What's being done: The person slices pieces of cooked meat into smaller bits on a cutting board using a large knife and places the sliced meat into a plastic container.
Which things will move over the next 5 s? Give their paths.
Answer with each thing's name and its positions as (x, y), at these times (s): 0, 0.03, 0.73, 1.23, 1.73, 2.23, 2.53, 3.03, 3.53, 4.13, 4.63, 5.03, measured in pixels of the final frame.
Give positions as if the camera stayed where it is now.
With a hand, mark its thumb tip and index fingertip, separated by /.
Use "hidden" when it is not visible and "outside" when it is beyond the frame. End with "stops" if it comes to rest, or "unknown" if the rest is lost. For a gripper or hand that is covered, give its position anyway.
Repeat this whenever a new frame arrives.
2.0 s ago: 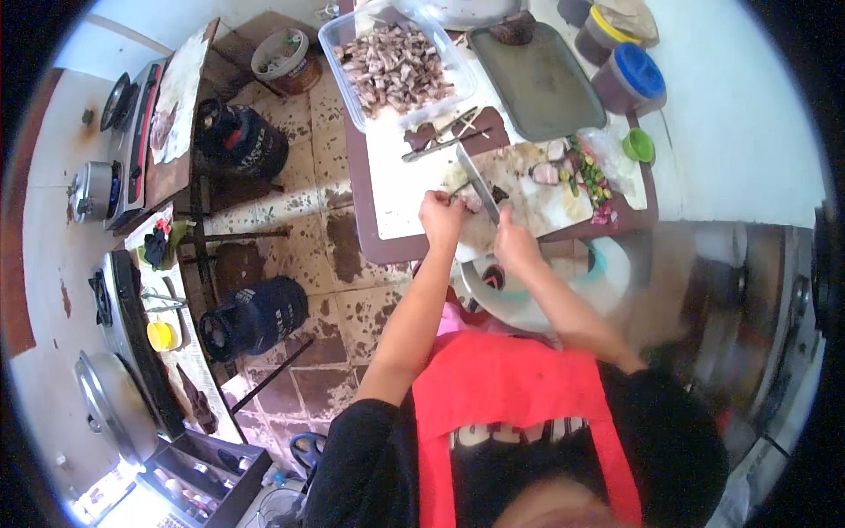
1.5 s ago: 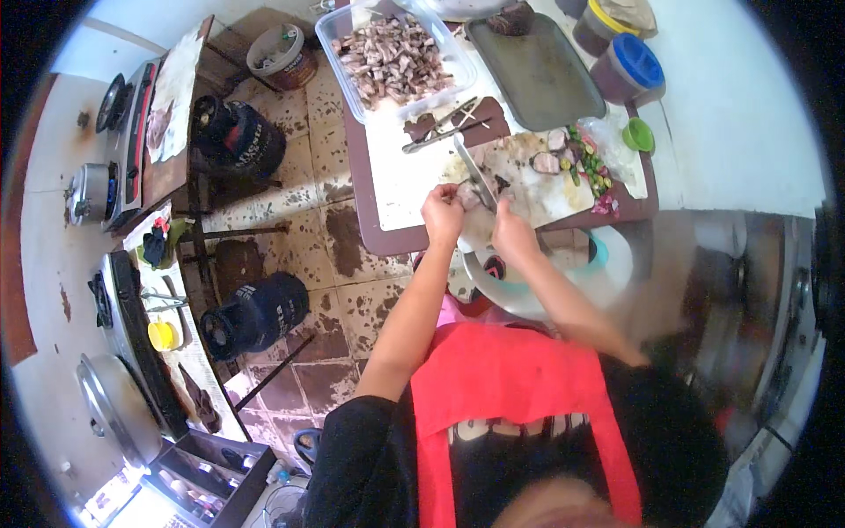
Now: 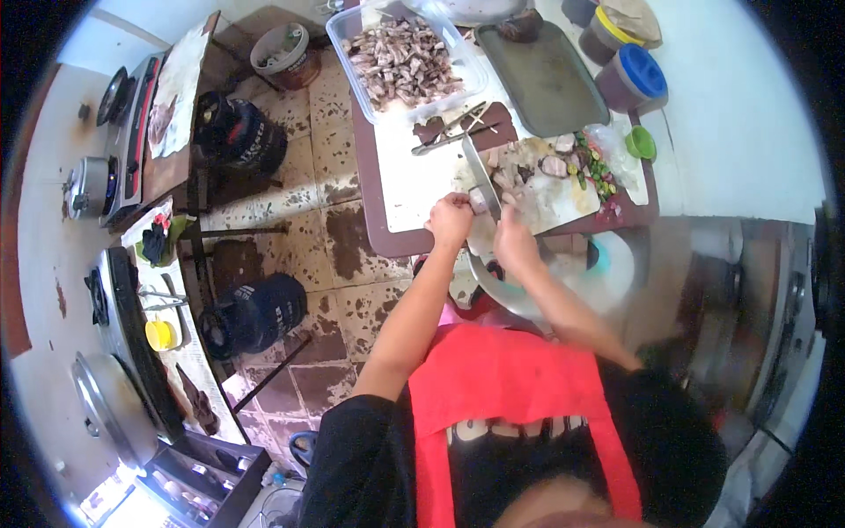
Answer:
large steel cleaver: (485, 185) (485, 188) (485, 193) (470, 193) (514, 157) (509, 188) (547, 201) (485, 119) (613, 83) (555, 188) (546, 181) (515, 176)
piece of cooked pork: (481, 198) (481, 202) (498, 190) (498, 190) (498, 190) (503, 204) (505, 202) (462, 111) hidden hidden hidden hidden
piece of cooked pork: (553, 166) (553, 166) (553, 166) (553, 166) (553, 166) (553, 166) (553, 166) (553, 166) (553, 166) (553, 166) (507, 197) (505, 199)
left hand: (464, 207)/(466, 202) (463, 207)/(466, 202) (453, 215)/(451, 191) (449, 218)/(449, 199) (481, 205)/(453, 186) (491, 194)/(468, 177) (505, 192)/(485, 170) (476, 105)/(458, 92) (546, 147)/(543, 128) (501, 202)/(494, 181) (516, 211)/(492, 181) (503, 213)/(489, 187)
right hand: (501, 234)/(506, 216) (500, 234)/(505, 216) (500, 234)/(507, 214) (484, 238)/(491, 216) (539, 201)/(538, 192) (544, 215)/(541, 207) (563, 222)/(569, 222) (490, 163)/(494, 157) (621, 117)/(617, 107) (570, 223)/(573, 207) (560, 210)/(565, 200) (538, 219)/(538, 202)

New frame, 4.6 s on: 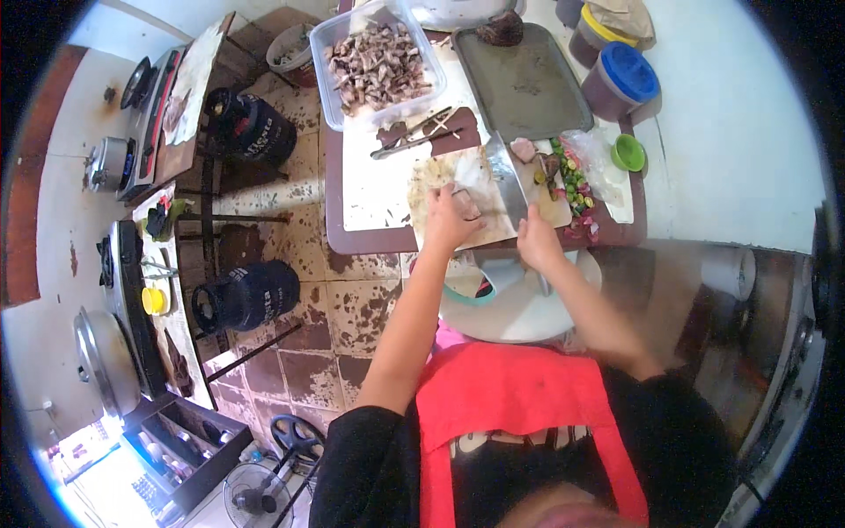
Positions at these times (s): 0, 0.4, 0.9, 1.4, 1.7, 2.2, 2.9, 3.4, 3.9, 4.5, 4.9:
large steel cleaver: (510, 189) (474, 181) (470, 188) (462, 184) (460, 178) (455, 182) (474, 183) (498, 181) (507, 194) (439, 132) (503, 42)
piece of cooked pork: (465, 203) (465, 205) (469, 211) (467, 208) (462, 207) (462, 206) (471, 202) (471, 202) (472, 206) (417, 118) hidden
small piece of cooked pork: (523, 149) (523, 149) (523, 149) (523, 149) (523, 149) (523, 149) (523, 149) (523, 149) (523, 149) (523, 149) (510, 166)
left hand: (475, 219)/(451, 186) (463, 219)/(450, 193) (463, 220)/(453, 198) (463, 224)/(453, 202) (454, 222)/(440, 202) (453, 223)/(451, 214) (449, 232)/(430, 196) (448, 207)/(430, 186) (457, 213)/(446, 184) (416, 124)/(400, 97) (489, 125)/(490, 108)
right hand: (523, 220)/(531, 211) (495, 228)/(498, 211) (491, 231)/(496, 213) (484, 231)/(489, 212) (481, 229)/(488, 207) (475, 231)/(482, 207) (492, 229)/(498, 205) (513, 219)/(518, 206) (527, 227)/(533, 218) (432, 157)/(436, 147) (500, 69)/(508, 62)

